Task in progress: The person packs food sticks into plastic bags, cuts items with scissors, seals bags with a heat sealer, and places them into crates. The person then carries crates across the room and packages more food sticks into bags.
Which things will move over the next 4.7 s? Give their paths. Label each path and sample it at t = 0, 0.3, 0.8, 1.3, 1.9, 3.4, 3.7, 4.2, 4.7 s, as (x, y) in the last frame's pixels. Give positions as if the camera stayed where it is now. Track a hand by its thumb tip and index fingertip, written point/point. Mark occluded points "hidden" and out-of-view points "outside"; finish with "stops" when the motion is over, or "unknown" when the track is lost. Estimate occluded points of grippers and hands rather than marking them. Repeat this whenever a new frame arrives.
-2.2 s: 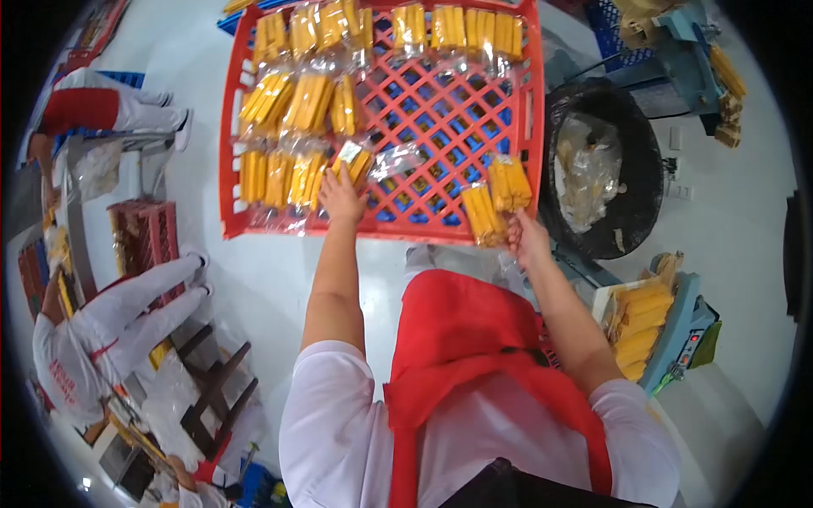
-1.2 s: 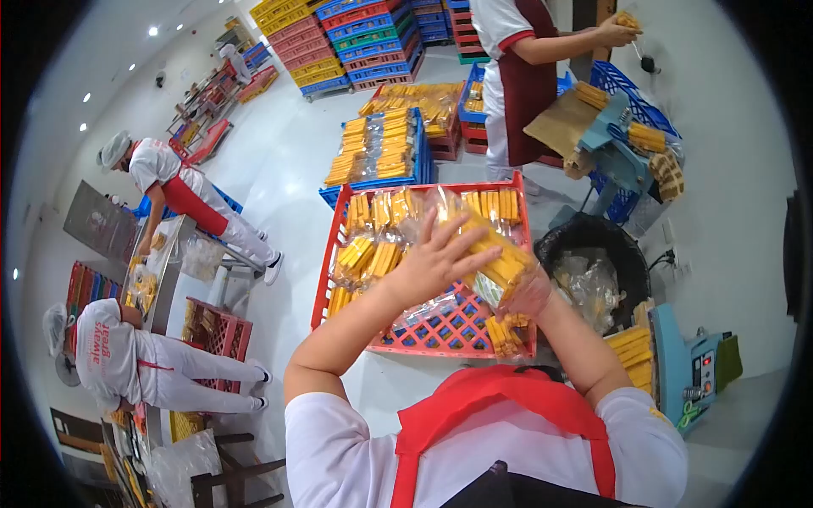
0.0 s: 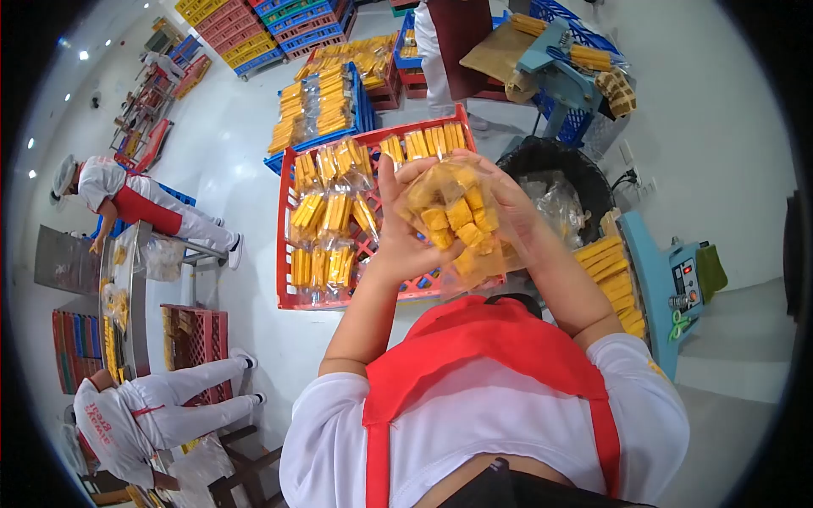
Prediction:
clear bag of yellow food sticks: (455, 213) (462, 218) (436, 188) (459, 207) (453, 186) (439, 218) (449, 231) (456, 236) (482, 238)
left hand: (464, 238)/(383, 146) (438, 236)/(421, 133) (442, 180)/(424, 148) (423, 170)/(463, 163) (448, 222)/(445, 153) (389, 184)/(421, 189) (398, 193)/(420, 197) (394, 206)/(413, 209) (406, 213)/(430, 215)
right hand: (476, 166)/(455, 155) (488, 191)/(454, 194) (459, 180)/(453, 137) (429, 154)/(437, 148) (506, 174)/(519, 151) (495, 247)/(478, 201) (485, 258)/(476, 197) (483, 259)/(470, 212) (503, 258)/(494, 204)

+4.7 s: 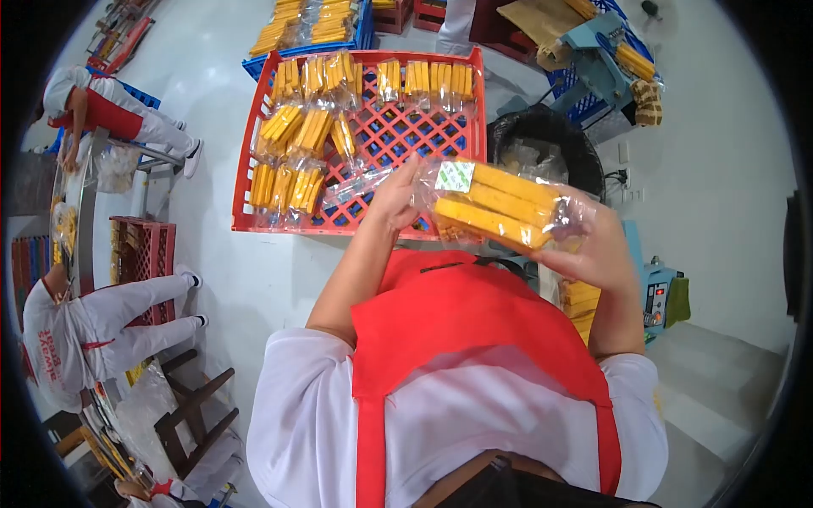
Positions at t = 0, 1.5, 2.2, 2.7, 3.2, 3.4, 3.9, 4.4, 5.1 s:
clear bag of yellow food sticks: (495, 207) (483, 178) (578, 252) (591, 272) (594, 277) (591, 270) stops
single yellow food stick: hidden hidden hidden (615, 279) (615, 360) (648, 360) (647, 227) (625, 193) (638, 186)
green-handled scissors: (641, 337) (641, 337) (641, 337) (641, 337) (641, 337) (641, 337) (641, 337) (632, 340) (656, 246)
left hand: (415, 155)/(442, 164) (425, 192)/(421, 121) (609, 208)/(605, 214) (605, 268)/(626, 255) (602, 274)/(624, 260) (637, 280)/(653, 266) (649, 236)/(651, 230) (628, 205)/(631, 197) (642, 197)/(642, 196)
right hand: (539, 252)/(544, 187) (590, 207)/(578, 181) (607, 307)/(612, 287) (608, 315)/(608, 307) (619, 389)/(621, 385) (642, 392)/(646, 389) (657, 336)/(664, 337) (639, 334)/(645, 335) (635, 280)/(658, 247)

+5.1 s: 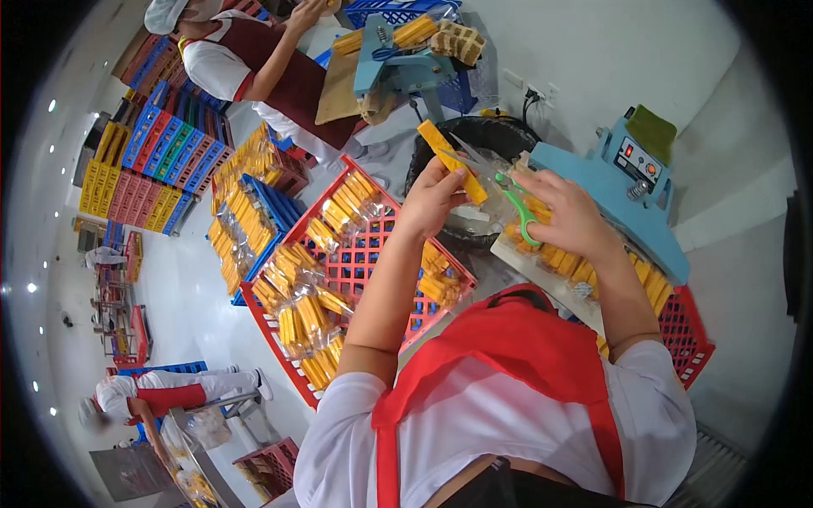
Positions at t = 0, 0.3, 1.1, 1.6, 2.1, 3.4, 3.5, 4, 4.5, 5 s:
single yellow food stick: (452, 163) (451, 165) (445, 165) (434, 164) (441, 169) (437, 158) (436, 142) (488, 161) (516, 162) (583, 165)
green-handled scissors: (506, 188) (501, 189) (489, 185) (482, 183) (489, 170) (503, 165) (522, 160) (675, 202) (653, 198) (654, 202)
left hand: (463, 166)/(468, 161) (461, 170)/(466, 165) (452, 168)/(458, 161) (444, 170)/(446, 164) (450, 175)/(454, 166) (431, 175)/(426, 164) (434, 164)/(425, 153) (491, 166)/(499, 157) (520, 171)/(526, 154) (579, 177)/(575, 151)
right hand: (532, 226)/(519, 177) (523, 228)/(513, 180) (507, 219)/(496, 181) (506, 218)/(494, 174) (502, 213)/(494, 175) (527, 199)/(517, 159) (543, 196)/(536, 156) (666, 214)/(678, 198) (649, 206)/(654, 191) (616, 200)/(614, 182)

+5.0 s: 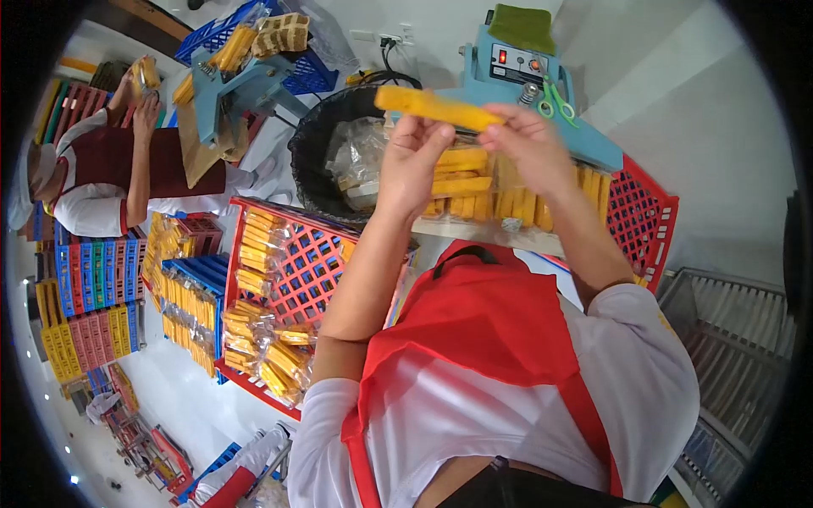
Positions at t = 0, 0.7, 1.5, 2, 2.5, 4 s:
clear bag of yellow food sticks: (460, 173) (450, 172) (462, 175) (364, 173) (260, 204) (305, 327)
single yellow food stick: (440, 109) (521, 171) hidden hidden hidden hidden
left hand: (438, 127)/(424, 98) (389, 153)/(401, 145) (451, 208)/(452, 140) (341, 234)/(303, 154) (219, 269)/(205, 235) (247, 362)/(261, 327)
right hand: (498, 129)/(489, 108) (558, 171)/(551, 165) (510, 173)/(515, 181) (404, 169)/(368, 184) (279, 212)/(261, 209) (232, 295)/(242, 290)

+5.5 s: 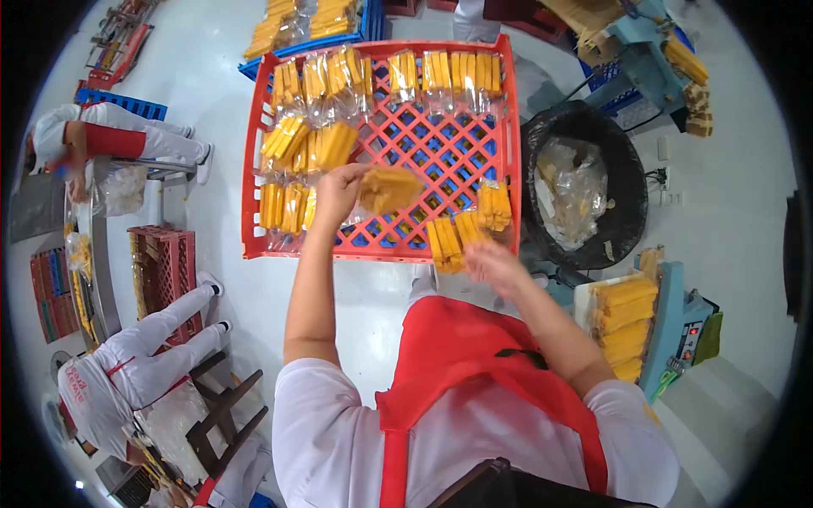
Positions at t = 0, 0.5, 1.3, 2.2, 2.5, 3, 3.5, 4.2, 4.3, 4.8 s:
clear bag of yellow food sticks: (389, 190) (461, 256) (529, 168) (546, 295) (562, 330) (547, 261) (551, 249) (572, 228) stops
left hand: (357, 177)/(361, 163) (406, 144)/(442, 138) (517, 325)/(507, 182) (399, 323)/(448, 213) (420, 494)/(399, 232) (465, 214)/(497, 158) (495, 215)/(541, 209) (500, 188)/(537, 213) (504, 192)/(541, 190) (501, 187)/(543, 190)
right hand: (470, 252)/(466, 251) (550, 347)/(474, 256) (614, 324)/(659, 238) (631, 449)/(693, 401) (616, 462)/(688, 423) (612, 424)/(667, 361) (629, 403)/(644, 337) (679, 370)/(681, 293) (680, 378)/(685, 305) (656, 371)/(669, 294)

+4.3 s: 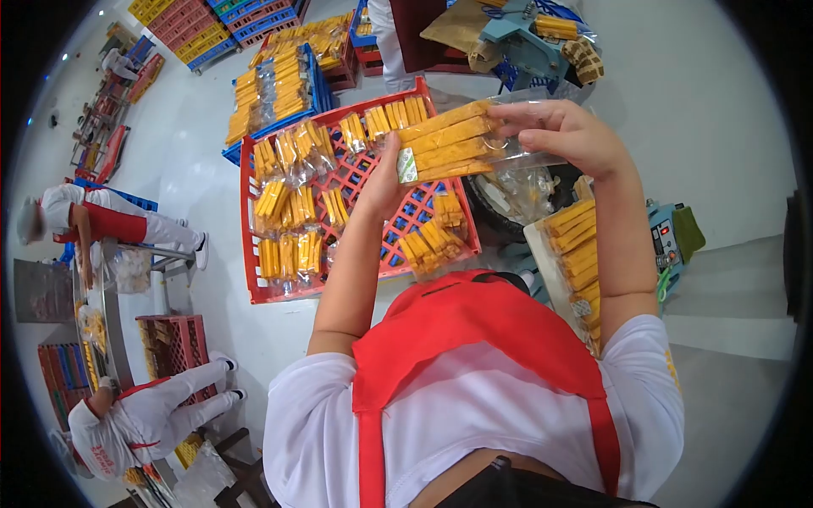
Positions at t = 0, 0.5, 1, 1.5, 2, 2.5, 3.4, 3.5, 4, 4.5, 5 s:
clear bag of yellow food sticks: (447, 142) (444, 144) (433, 151) (433, 153) (456, 154) (490, 166) (515, 139) (518, 145) (515, 136) (493, 157) (459, 170)
left hand: (392, 133)/(423, 134) (388, 130)/(418, 129) (385, 132)/(410, 130) (382, 132)/(411, 131) (397, 146)/(400, 131) (498, 186)/(478, 118) (484, 125)/(515, 112) (489, 123)/(512, 104) (495, 108)/(502, 91) (480, 128)/(512, 123) (434, 128)/(488, 134)
right hand: (522, 141)/(494, 112) (512, 156)/(494, 121) (514, 182)/(488, 143) (518, 190)/(490, 155) (523, 133)/(502, 137) (590, 106)/(583, 82) (552, 155)/(539, 141) (552, 163)/(522, 149) (543, 143)/(548, 96) (495, 99)/(498, 128) (494, 87)/(484, 86)

